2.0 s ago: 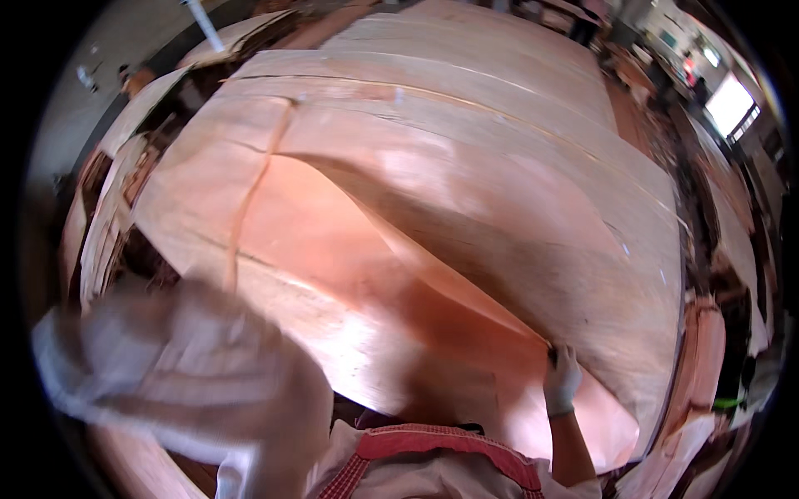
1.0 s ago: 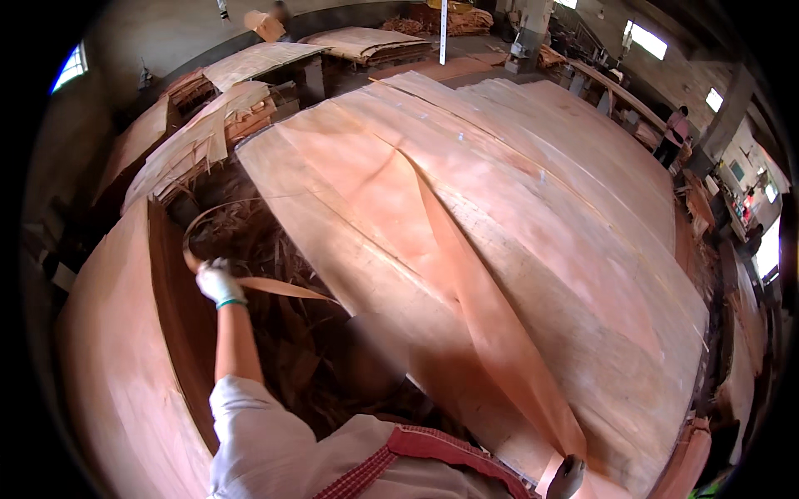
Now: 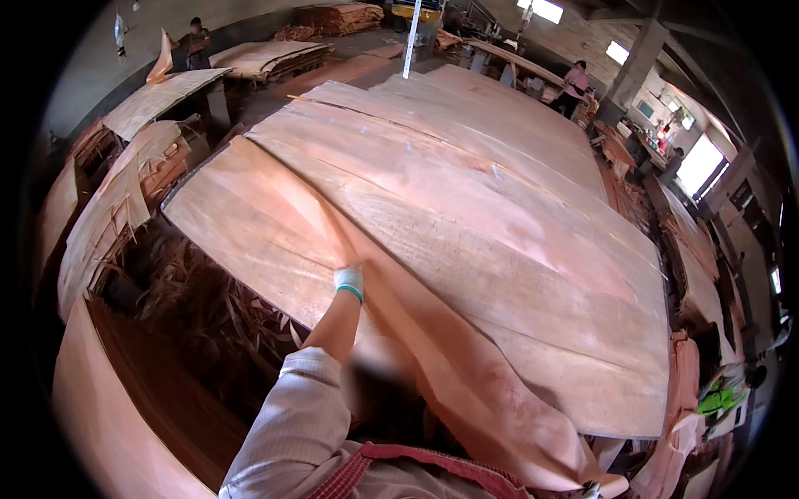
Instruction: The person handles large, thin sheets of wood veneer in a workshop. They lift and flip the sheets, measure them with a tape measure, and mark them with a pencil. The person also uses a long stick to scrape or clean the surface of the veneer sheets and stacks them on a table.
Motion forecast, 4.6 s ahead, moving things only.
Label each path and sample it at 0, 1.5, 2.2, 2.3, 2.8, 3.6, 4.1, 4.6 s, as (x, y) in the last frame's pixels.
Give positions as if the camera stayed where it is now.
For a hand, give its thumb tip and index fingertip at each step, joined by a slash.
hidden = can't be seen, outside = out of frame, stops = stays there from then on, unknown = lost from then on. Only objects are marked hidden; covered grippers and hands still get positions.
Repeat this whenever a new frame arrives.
long orange veneer sheet: (399, 312) (175, 179) (90, 180) (92, 177) (123, 164) (114, 197) (140, 170) (166, 123)
slim black knife: hidden (247, 32) (150, 82) (152, 87) (166, 65) (121, 162) (137, 197) (154, 234)
left hand: (363, 259)/(354, 261) (51, 239)/(52, 238) unknown
right hand: (596, 468)/(599, 463) (248, 35)/(245, 22) (151, 84)/(149, 80) (152, 89)/(151, 85) (165, 68)/(166, 61) (123, 162)/(123, 160) (133, 195)/(135, 205) (149, 227)/(153, 239)

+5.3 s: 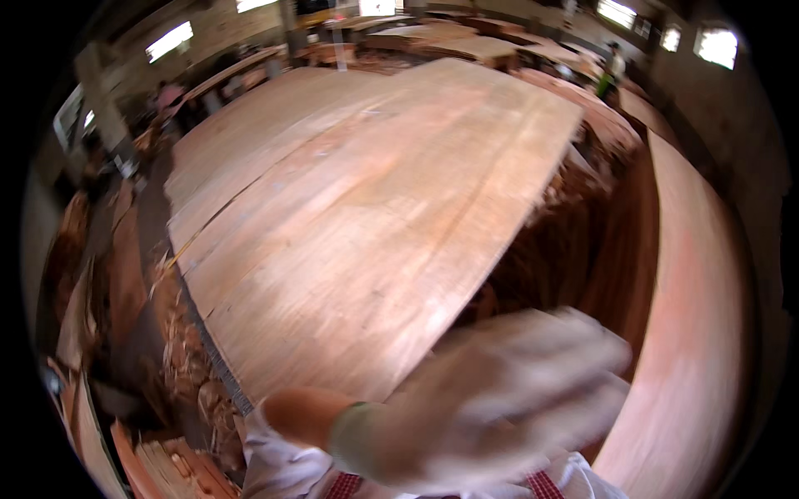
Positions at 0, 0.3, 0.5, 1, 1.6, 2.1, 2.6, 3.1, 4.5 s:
slim black knife: (419, 381) (449, 330) (459, 292) (479, 211) (387, 63) (484, 138) (562, 119) (584, 86) (508, 45)
white perforated tape strip: (340, 50) (340, 50) (340, 50) (326, 40) (379, 82) (434, 64) (537, 75) (582, 73) (516, 47)
left hand: (535, 446)/(569, 406) (578, 363)/(629, 316) (443, 177)/(455, 157) (327, 41)/(319, 45) (401, 150)/(399, 150) outside outside/(409, 5) (572, 50)/(570, 51) (485, 21)/(480, 22)
right hand: (439, 396)/(442, 403) (437, 333)/(442, 340) (438, 297)/(438, 304) (460, 202)/(458, 212) (376, 59)/(374, 64) (472, 137)/(472, 141) (559, 117)/(558, 117) (574, 82)/(572, 81) (502, 40)/(500, 43)

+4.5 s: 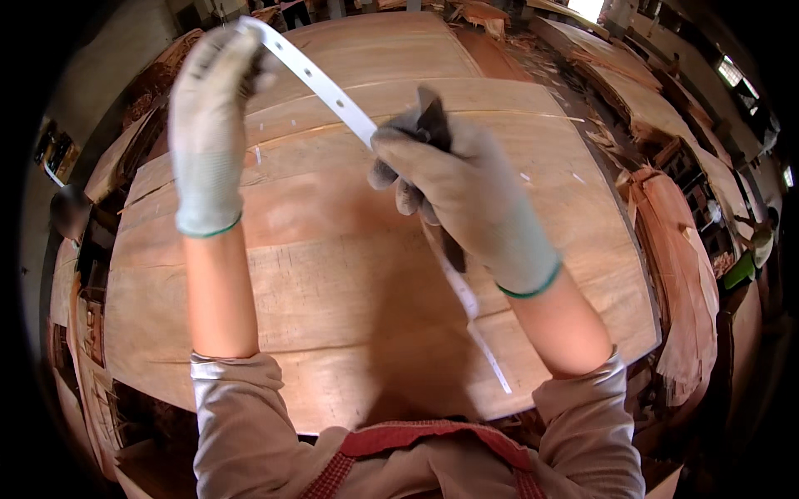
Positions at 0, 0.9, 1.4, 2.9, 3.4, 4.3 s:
slim black knife: (439, 175) (408, 187) (463, 175) (540, 231) (567, 277) (305, 304)
white perforated tape strip: (431, 231) (415, 217) (463, 205) (504, 223) (586, 212) (277, 313)
left hand: (262, 42)/(275, 37) (373, 163)/(367, 154) (423, 165)/(423, 155) (515, 191)/(520, 187) (492, 286)/(497, 255) (263, 266)/(261, 263)
right hand: (391, 144)/(384, 151) (401, 186)/(406, 189) (449, 159)/(450, 163) (545, 203)/(541, 207) (559, 268)/(560, 259) (293, 298)/(296, 302)

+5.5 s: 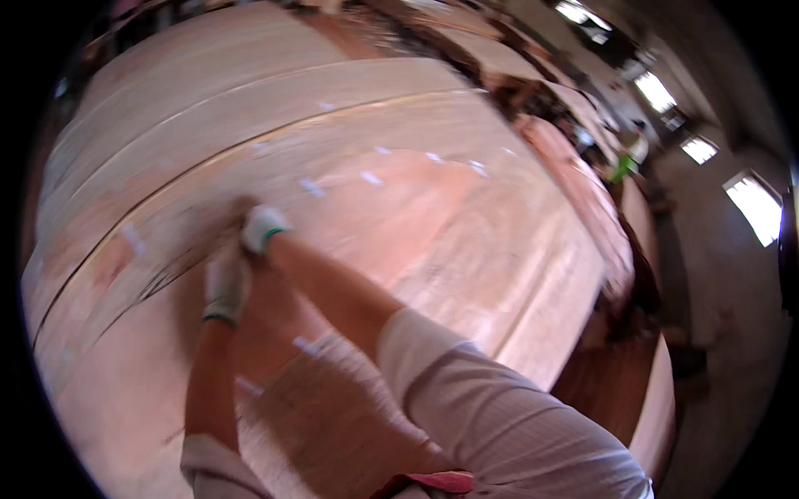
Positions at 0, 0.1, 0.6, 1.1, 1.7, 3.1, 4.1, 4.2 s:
slim black knife: hidden hidden (649, 346) outside hidden hidden hidden hidden
white perforated tape strip: hidden hidden (599, 344) outside hidden hidden hidden hidden
left hand: (236, 248)/(237, 222) (250, 247)/(256, 221) (198, 366)/(195, 343) outside unknown
right hand: (245, 231)/(254, 226) (264, 227)/(267, 225) (673, 312)/(665, 309) outside unknown

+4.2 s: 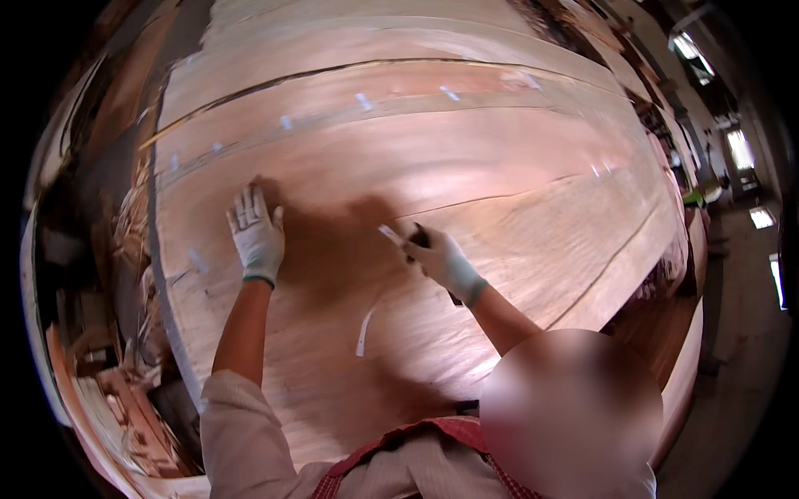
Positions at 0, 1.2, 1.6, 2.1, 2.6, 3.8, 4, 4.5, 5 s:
slim black knife: (436, 262) (516, 255) (595, 246) (373, 265) (250, 230) (402, 117) (443, 152) (546, 258) (568, 204)
white perforated tape strip: (371, 312) (485, 266) (600, 213) (341, 270) (237, 235) (398, 151) hidden hidden hidden
left hand: (285, 206)/(266, 183) (501, 208)/(505, 194) (366, 195)/(368, 191) (343, 285)/(346, 263) (194, 205)/(192, 204) (346, 121)/(345, 101) (371, 133)/(380, 120) (486, 184)/(487, 163) (544, 188)/(550, 173)
right hand: (407, 247)/(413, 250) (523, 223)/(518, 219) (596, 216)/(593, 218) (361, 270)/(357, 256) (238, 235)/(247, 239) (381, 118)/(385, 114) (386, 130)/(392, 129) (534, 227)/(531, 230) (558, 183)/(557, 188)

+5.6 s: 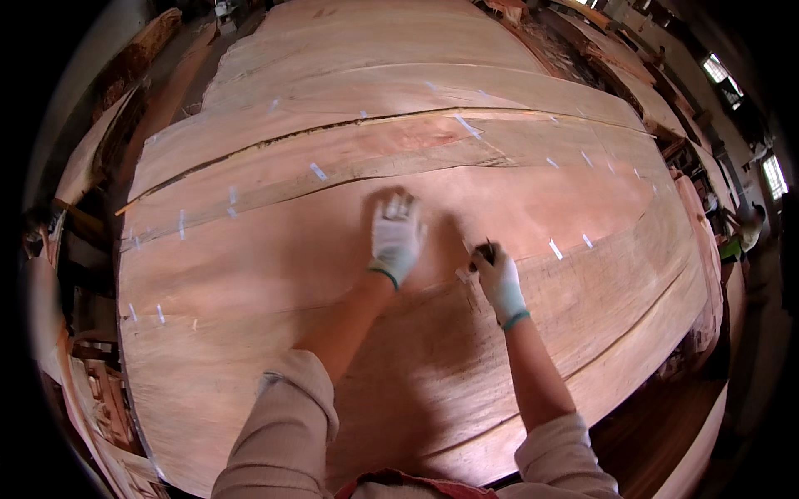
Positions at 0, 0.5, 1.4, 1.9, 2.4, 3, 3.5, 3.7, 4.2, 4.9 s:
slim black knife: (491, 258) (448, 201) (524, 438) outside (237, 462) (249, 465) (194, 457) (192, 460) (203, 464) (120, 315)
left hand: (423, 227)/(419, 206) (411, 188)/(422, 172) (253, 416)/(238, 399) outside/(229, 498) outside (134, 455)/(132, 446) (106, 390)/(108, 382) (107, 367)/(110, 359) (111, 249)/(115, 237) (156, 154)/(156, 142)
right hand: (475, 249)/(475, 255) (429, 184)/(438, 184) (530, 399)/(521, 401) (300, 493)/(300, 481) (234, 463)/(235, 456) (249, 466)/(249, 460) (189, 453)/(193, 456) (189, 456)/(191, 458) (201, 462)/(202, 463) (120, 312)/(122, 311)

